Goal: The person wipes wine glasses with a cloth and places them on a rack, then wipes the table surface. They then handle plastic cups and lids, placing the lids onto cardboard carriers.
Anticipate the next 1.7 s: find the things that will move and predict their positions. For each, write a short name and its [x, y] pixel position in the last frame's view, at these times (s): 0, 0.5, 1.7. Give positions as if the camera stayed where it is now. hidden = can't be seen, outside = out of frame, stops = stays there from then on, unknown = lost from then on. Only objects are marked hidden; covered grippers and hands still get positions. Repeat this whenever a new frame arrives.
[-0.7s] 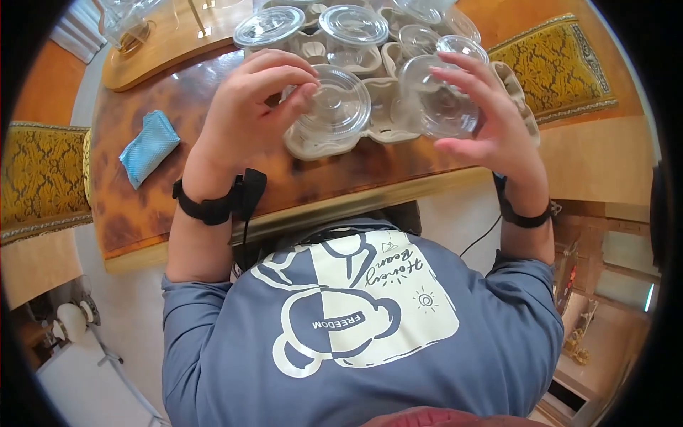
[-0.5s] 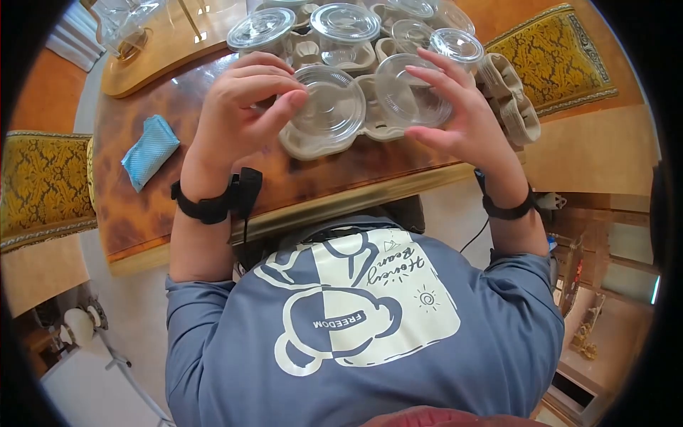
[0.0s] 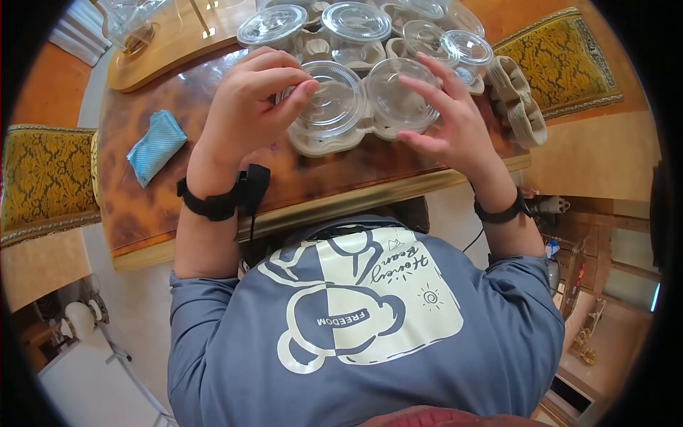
clear plastic cup: [402, 96] [400, 94] [384, 96]
clear round plastic lid: [466, 47] [466, 47] [383, 84]

